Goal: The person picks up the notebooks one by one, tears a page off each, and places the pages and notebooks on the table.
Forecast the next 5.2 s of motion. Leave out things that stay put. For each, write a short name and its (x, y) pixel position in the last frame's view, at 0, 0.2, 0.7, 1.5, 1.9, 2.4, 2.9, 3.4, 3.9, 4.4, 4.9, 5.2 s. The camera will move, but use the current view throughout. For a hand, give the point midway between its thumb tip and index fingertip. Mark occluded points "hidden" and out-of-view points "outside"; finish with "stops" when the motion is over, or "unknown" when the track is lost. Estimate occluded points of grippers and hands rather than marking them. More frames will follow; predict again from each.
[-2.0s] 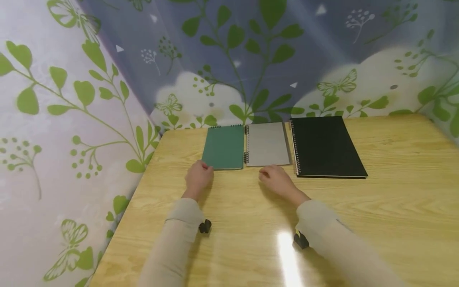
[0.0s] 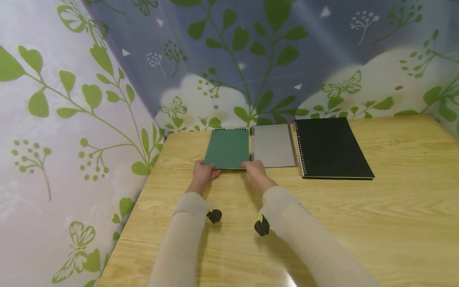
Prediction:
green spiral notebook: (227, 149) (226, 148) (222, 157) (224, 185) (225, 190) (225, 190) (224, 190) (226, 190) (228, 182) (229, 175) stops
left hand: (210, 161) (209, 162) (204, 172) (206, 201) (204, 209) (205, 207) (196, 189) (203, 164) (212, 159) stops
right hand: (247, 161) (244, 159) (242, 163) (245, 189) (245, 196) (246, 196) (250, 198) (244, 214) stops

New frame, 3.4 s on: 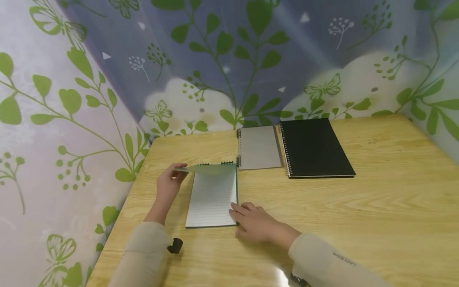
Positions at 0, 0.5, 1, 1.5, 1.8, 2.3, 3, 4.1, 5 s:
green spiral notebook: (213, 194) (215, 185) (216, 177) (216, 177) (216, 179) (214, 183) stops
left hand: (189, 168) (199, 162) (200, 163) (200, 164) (199, 164) (208, 171) (221, 210) (209, 190) (202, 187)
right hand: (232, 217) (234, 218) (235, 218) (234, 218) (233, 219) (233, 219) (233, 210) (241, 180) (230, 166)

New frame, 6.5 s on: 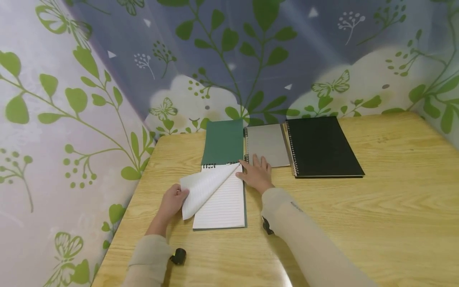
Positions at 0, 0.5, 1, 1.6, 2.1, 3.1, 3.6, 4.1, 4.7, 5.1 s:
white lined page: (204, 187) (200, 185) (199, 184) (184, 182) (182, 180) (173, 179) (169, 179) (161, 176) (150, 172) (154, 164)
left hand: (189, 190) (185, 188) (183, 188) (169, 187) (164, 187) (154, 187) (150, 187) unknown

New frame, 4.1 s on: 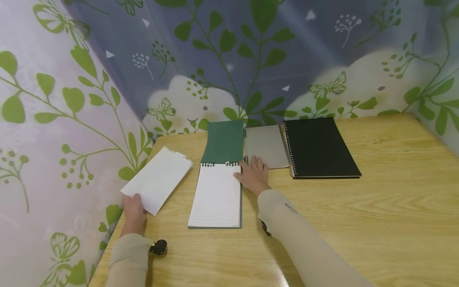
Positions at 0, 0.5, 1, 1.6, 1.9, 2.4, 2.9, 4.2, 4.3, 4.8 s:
green spiral notebook: (219, 183) (219, 183) (219, 183) (219, 183) (219, 183) (219, 183) (221, 181) (216, 189) (215, 193) (216, 193)
white lined page: (159, 176) (148, 172) (153, 164) (165, 187) (166, 190) stops
right hand: (237, 165) (237, 166) (236, 159) (232, 193) (233, 199) (235, 201) (235, 201) (233, 199) (233, 199) (244, 185)

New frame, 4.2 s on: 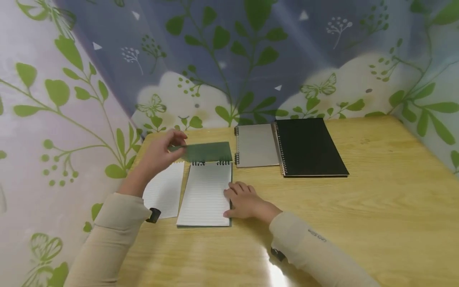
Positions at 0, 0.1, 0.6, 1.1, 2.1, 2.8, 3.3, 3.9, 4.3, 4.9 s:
gray spiral notebook with translucent cover: (257, 145) (257, 145) (257, 145) (257, 145) (257, 145) (257, 145) (258, 145) (257, 144) (257, 140) (254, 135)
left hand: (189, 144) (191, 155) (197, 193) (203, 208) (202, 203) (222, 174) (240, 156) (244, 155) (241, 152) (237, 151)
right hand: (224, 198) (224, 198) (235, 183) (228, 194) (227, 188) (269, 160) (274, 159) (277, 156) (275, 157) (277, 150)

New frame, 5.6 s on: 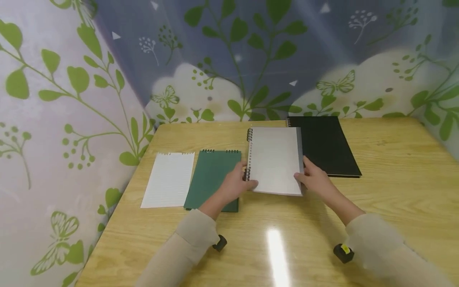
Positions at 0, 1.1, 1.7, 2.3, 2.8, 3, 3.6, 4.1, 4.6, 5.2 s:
gray spiral notebook with translucent cover: (275, 160) (268, 176) (266, 174) (262, 175) (262, 174) (263, 175) (265, 176) stops
left hand: (251, 169) (253, 188) (250, 165) (233, 146) (223, 152) (216, 154) (204, 169) (204, 173) (232, 163) (241, 163)
right hand: (295, 164) (288, 177) (280, 160) (233, 180) (240, 176) (263, 166) (276, 156) stops

